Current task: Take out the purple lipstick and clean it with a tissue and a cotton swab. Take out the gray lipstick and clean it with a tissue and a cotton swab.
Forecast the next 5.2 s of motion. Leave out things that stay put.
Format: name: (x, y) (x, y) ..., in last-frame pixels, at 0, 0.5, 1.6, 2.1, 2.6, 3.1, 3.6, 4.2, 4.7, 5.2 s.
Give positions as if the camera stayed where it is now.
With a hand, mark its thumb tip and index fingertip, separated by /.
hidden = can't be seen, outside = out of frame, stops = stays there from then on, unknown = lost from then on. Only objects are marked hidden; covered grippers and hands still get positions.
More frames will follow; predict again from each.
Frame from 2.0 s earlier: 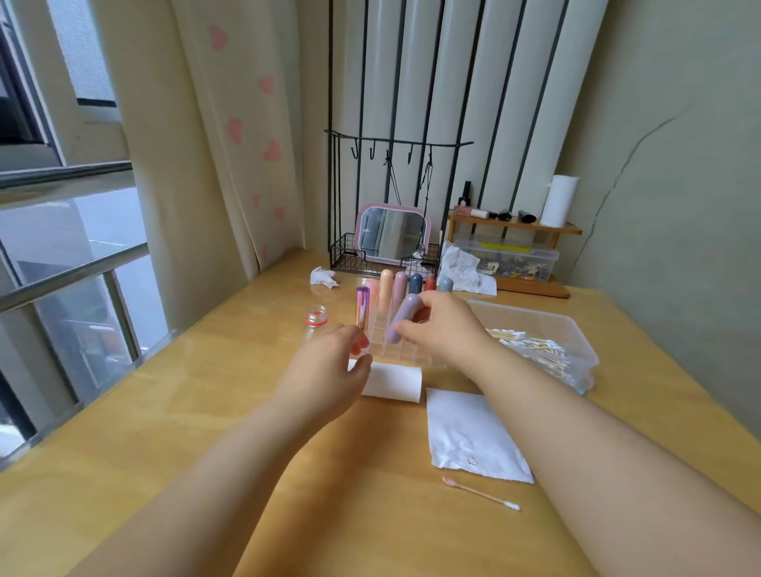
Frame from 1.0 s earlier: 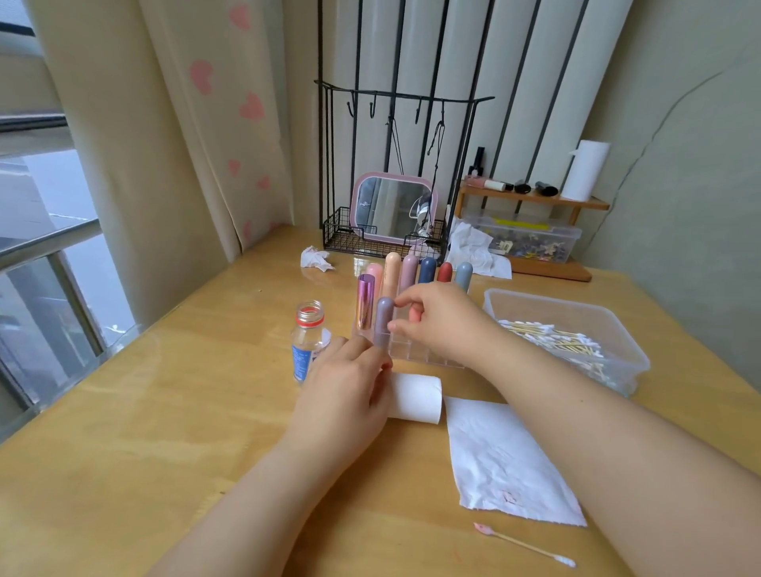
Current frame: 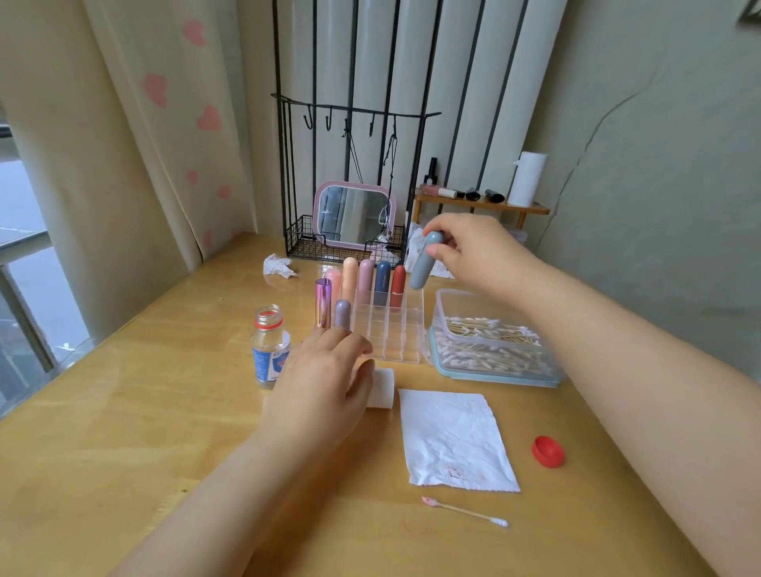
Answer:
gray lipstick with red tip: (421, 272) (452, 419) (368, 396) (392, 407) (425, 445) (416, 452) (431, 481) (432, 475) (433, 475) (446, 501)
gray lipstick cap: (432, 245) (473, 396) (385, 430) hidden hidden hidden hidden hidden hidden hidden
left hand: (368, 358)/(369, 359) (452, 424)/(450, 423) (377, 418)/(375, 412) (406, 431)/(394, 412) (432, 437)/(440, 415) (413, 435)/(448, 440) (441, 481)/(462, 462) (428, 467)/(458, 424) (430, 453)/(475, 456) (440, 474)/(475, 472)
right hand: (428, 240)/(421, 230) (462, 396)/(448, 383) (382, 424)/(383, 416) (389, 471)/(387, 438) (433, 502)/(402, 476) (428, 503)/(394, 475) (430, 498)/(385, 510) (475, 529)/(406, 527) (439, 548)/(404, 494) (450, 457)/(395, 532)

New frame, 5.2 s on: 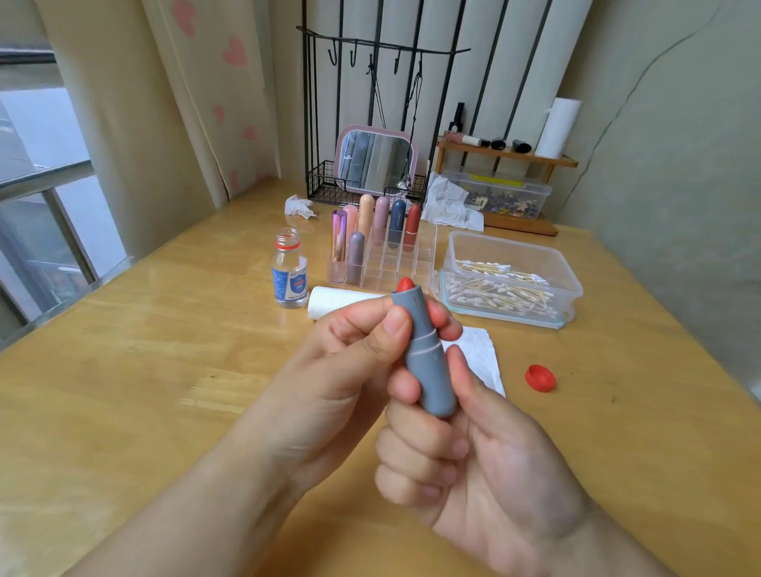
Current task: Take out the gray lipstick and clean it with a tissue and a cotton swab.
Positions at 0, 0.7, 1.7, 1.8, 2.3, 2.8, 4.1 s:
gray lipstick with red tip: (424, 350) (420, 342) (420, 331) (431, 323) (396, 303) (382, 288) (457, 315)
white tissue sheet: (478, 357) (478, 357) (478, 357) (478, 357) (478, 357) (457, 361) hidden
left hand: (419, 317)/(451, 326) (424, 317)/(449, 335) (412, 309)/(461, 327) (418, 300)/(461, 328) (411, 318)/(420, 320) (404, 305)/(402, 310) (449, 339)/(455, 339)
right hand: (434, 328)/(381, 375) (434, 338)/(381, 380) (419, 355)/(390, 380) (413, 349)/(397, 361) (470, 326)/(484, 319) (459, 346)/(491, 348) (440, 321)/(426, 335)

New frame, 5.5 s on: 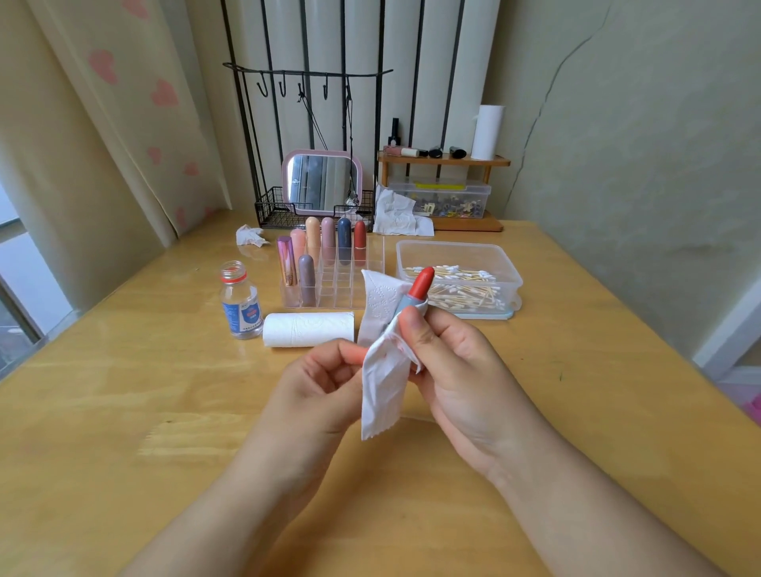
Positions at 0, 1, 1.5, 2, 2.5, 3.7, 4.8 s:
gray lipstick with red tip: (410, 305) (414, 303) (418, 304) (415, 306) (346, 316) (345, 364) (353, 362)
white tissue sheet: (385, 355) (389, 352) (394, 356) (382, 359) (395, 336) (402, 371) (409, 380)
left hand: (405, 377)/(396, 372) (400, 389)/(389, 367) (403, 383)/(396, 366) (407, 401)/(384, 373) (348, 341)/(356, 341) (356, 369)/(346, 358) (313, 354)/(335, 330)
right hand: (407, 315)/(385, 340) (418, 307)/(398, 329) (413, 301)/(393, 322) (407, 312)/(382, 334) (405, 309)/(407, 339) (409, 368)/(399, 361) (407, 372)/(403, 366)

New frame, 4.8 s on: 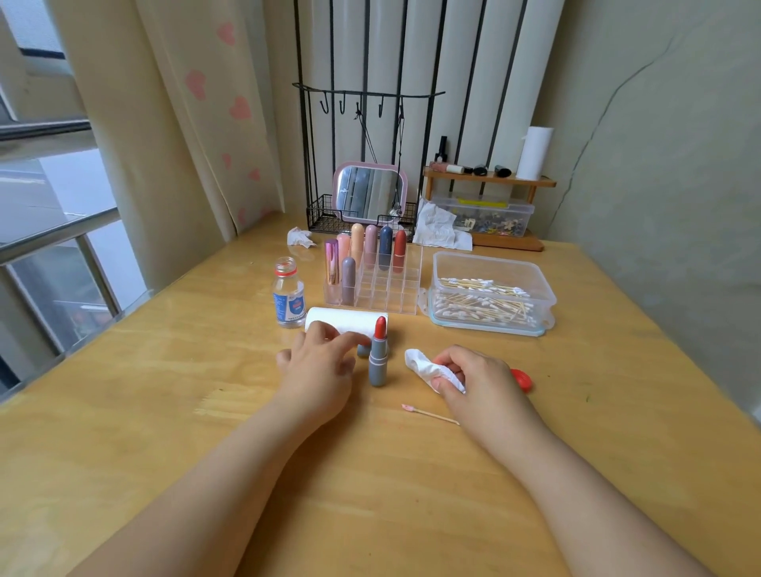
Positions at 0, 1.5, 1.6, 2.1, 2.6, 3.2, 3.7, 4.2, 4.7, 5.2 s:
gray lipstick cap: (361, 350) (454, 359) (464, 375) (454, 384) (461, 380) (457, 374) (468, 378) (473, 383) stops
white tissue sheet: (433, 371) (508, 358) (499, 352) (493, 375) (494, 375) (488, 379) (497, 386) (506, 390) (505, 394) (499, 394)
left hand: (347, 347)/(369, 328) (461, 368)/(471, 345) (473, 382)/(475, 353) (469, 394)/(477, 389) (455, 371)/(452, 368) (456, 381)/(454, 365) (471, 391)/(454, 371) (469, 410)/(455, 366) (472, 404)/(451, 369) (448, 391)/(447, 373)
right hand: (432, 373)/(429, 368) (508, 346)/(530, 365) (495, 362)/(513, 377) (472, 392)/(450, 383) (459, 404)/(456, 395) (452, 389)/(449, 399) (448, 404)/(447, 397) (449, 407)/(452, 397) (457, 409)/(451, 396) (449, 407)/(452, 394)

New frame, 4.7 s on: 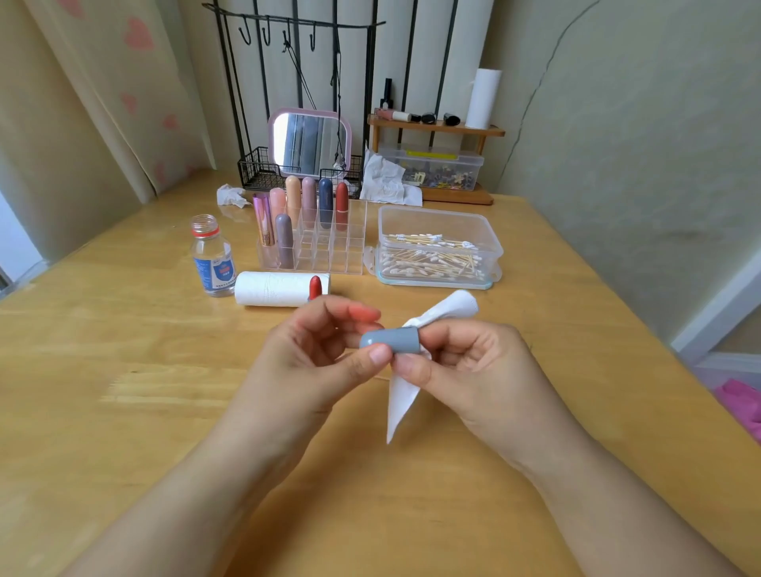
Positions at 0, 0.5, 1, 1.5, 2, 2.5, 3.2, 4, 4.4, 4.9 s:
gray lipstick with red tip: (315, 289) (315, 289) (315, 289) (315, 289) (315, 289) (315, 289) (303, 308) (333, 239) (347, 288) (354, 294)
gray lipstick cap: (391, 341) (392, 342) (386, 336) (326, 324) (243, 306) (266, 327) (282, 308) stops
white tissue sheet: (419, 352) (419, 352) (414, 353) (386, 246) (404, 309) stops
pink-stained cotton swab: (378, 374) (378, 374) (378, 374) (378, 374) (378, 374) (358, 347) (373, 314) (438, 265) (423, 298) (428, 293)
left hand: (407, 363)/(387, 327) (384, 352)/(385, 332) (390, 347)/(379, 323) (324, 319)/(336, 319) (241, 295)/(257, 305) (271, 323)/(268, 312) (325, 332)/(318, 309) (377, 275)/(376, 275) (372, 321)/(384, 309) (375, 330)/(389, 311)
right hand: (393, 370)/(387, 356) (387, 368)/(388, 354) (397, 365)/(389, 343) (405, 274)/(385, 276) (359, 335)/(363, 330) (359, 339)/(368, 348) (383, 320)/(372, 322) (410, 265)/(411, 268) (401, 296)/(401, 295) (408, 294)/(409, 301)

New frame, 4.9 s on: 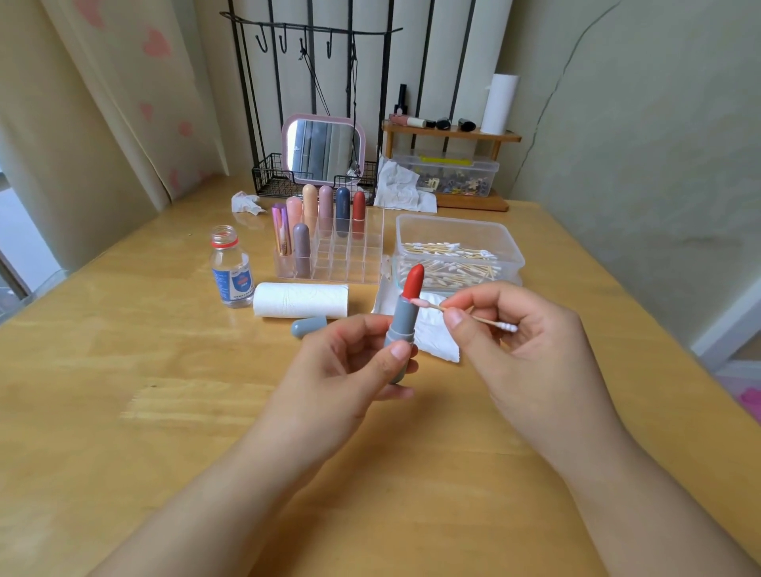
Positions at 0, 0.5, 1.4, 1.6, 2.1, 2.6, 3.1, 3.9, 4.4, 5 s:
gray lipstick with red tip: (403, 327) (416, 338) (427, 341) (429, 341) (434, 344) (451, 353) (446, 343) (455, 354) (468, 356) (479, 357)
pink-stained cotton swab: (464, 314) (470, 310) (471, 311) (472, 311) (476, 310) (478, 312) (475, 311) (475, 312) (478, 313) (483, 310)
left hand: (406, 351)/(417, 329) (419, 345)/(431, 334) (416, 360)/(419, 343) (421, 357)/(423, 343) (418, 360)/(424, 342) (420, 358)/(438, 353) (428, 355)/(434, 351) (428, 368)/(420, 351) (436, 362)/(439, 362) (425, 353)/(454, 368)
right hand: (439, 314)/(443, 322) (453, 311)/(448, 316) (453, 314)/(447, 318) (461, 313)/(454, 317) (462, 314)/(456, 316) (465, 315)/(457, 322) (454, 314)/(451, 319) (455, 314)/(451, 321) (459, 314)/(454, 324) (465, 312)/(461, 322)

